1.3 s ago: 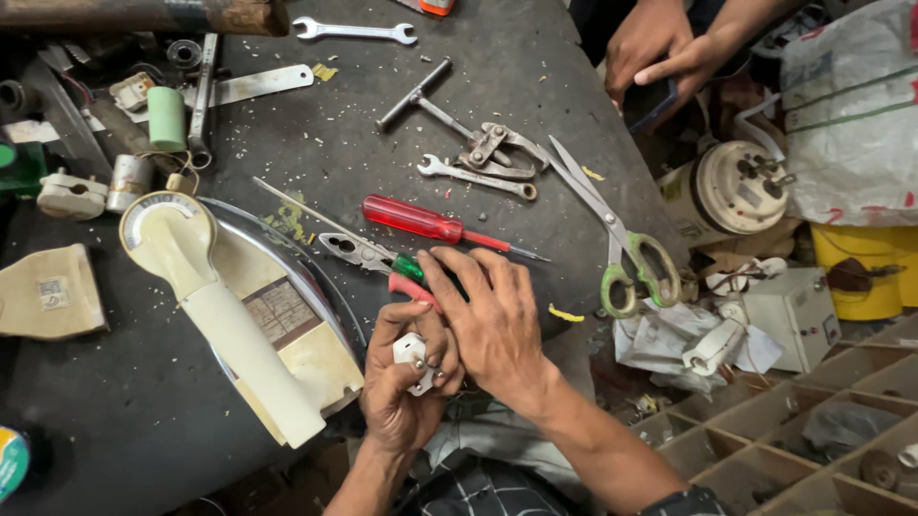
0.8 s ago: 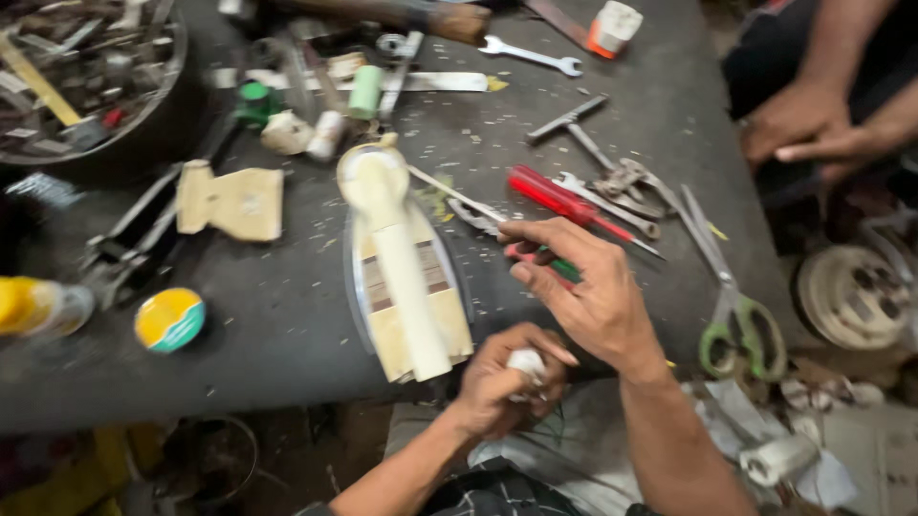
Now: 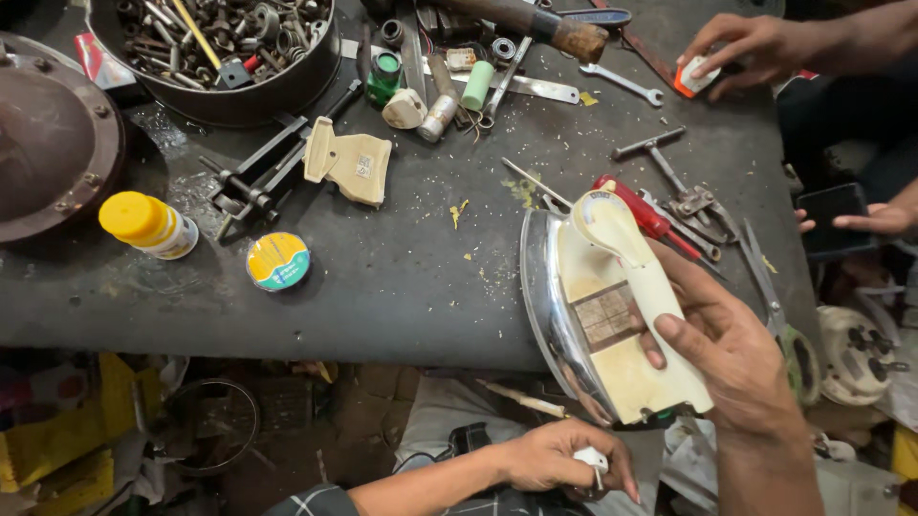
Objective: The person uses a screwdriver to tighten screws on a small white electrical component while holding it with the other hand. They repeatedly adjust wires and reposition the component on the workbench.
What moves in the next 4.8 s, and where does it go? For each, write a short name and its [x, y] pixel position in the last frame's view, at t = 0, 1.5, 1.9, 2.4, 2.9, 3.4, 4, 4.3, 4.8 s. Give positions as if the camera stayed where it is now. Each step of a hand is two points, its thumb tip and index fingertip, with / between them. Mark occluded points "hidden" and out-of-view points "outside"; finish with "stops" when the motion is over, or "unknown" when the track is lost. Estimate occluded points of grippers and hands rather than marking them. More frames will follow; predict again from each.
small white electrical plug: [591, 462] [618, 282] [623, 293] [627, 306] [632, 312] stops
cream clothes iron: [617, 308] [442, 242] stops
left hand: [591, 490]/[619, 495] [616, 271]/[632, 239] [620, 280]/[637, 243] [621, 287]/[641, 254] [622, 274]/[641, 248] [628, 275]/[646, 235] [628, 277]/[646, 234] stops
right hand: [658, 322]/[643, 248] [699, 86]/[710, 78] [680, 295]/[686, 275] [642, 319]/[653, 299] [646, 317]/[656, 297] [644, 318]/[655, 299] [645, 318]/[658, 299] [650, 322]/[660, 307] [653, 326]/[663, 311]

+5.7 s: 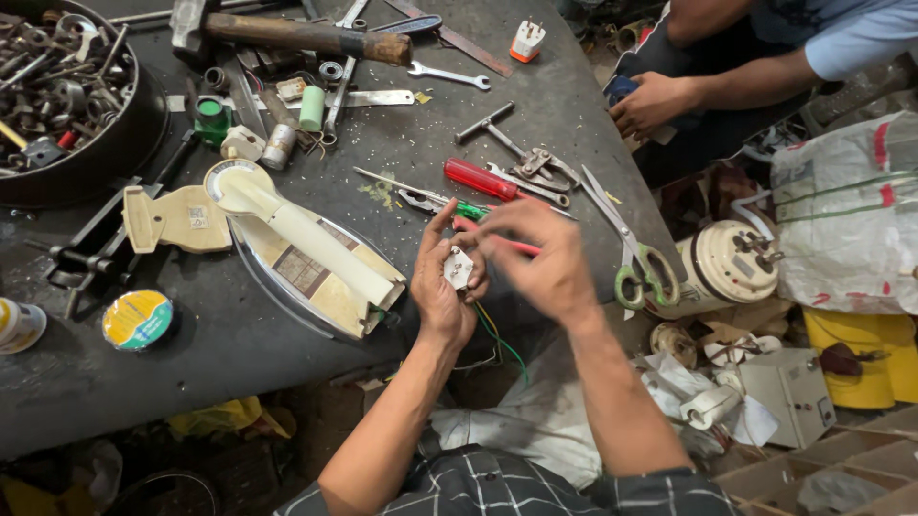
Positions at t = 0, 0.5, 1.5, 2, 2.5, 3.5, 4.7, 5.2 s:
red-handled screwdriver: [499, 186] [508, 161] [497, 194] stops
green-handled screwdriver: [448, 202] [448, 202] [448, 203] [642, 194] [587, 283] [568, 283] [555, 251] [555, 262]
left hand: [446, 241]/[451, 202] [450, 242]/[459, 203] [447, 240]/[457, 203] [446, 246]/[456, 209] stops
right hand: [487, 247]/[487, 230] [515, 175]/[509, 144] [480, 225]/[480, 201] [723, 201]/[772, 181] [639, 330]/[695, 285] [616, 316]/[652, 279] [570, 267]/[622, 226] [582, 287]/[619, 256]

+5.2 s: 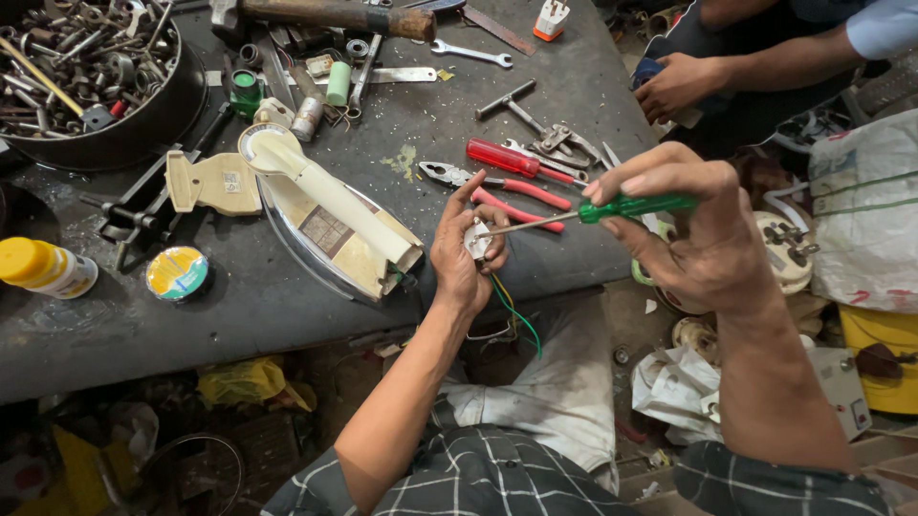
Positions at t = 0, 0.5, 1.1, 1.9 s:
green-handled screwdriver: [577, 215] [565, 222] [577, 207] [561, 197]
right hand: [602, 223]/[641, 179] [592, 238]/[624, 204] [583, 208]/[647, 133] [580, 195]/[611, 117]

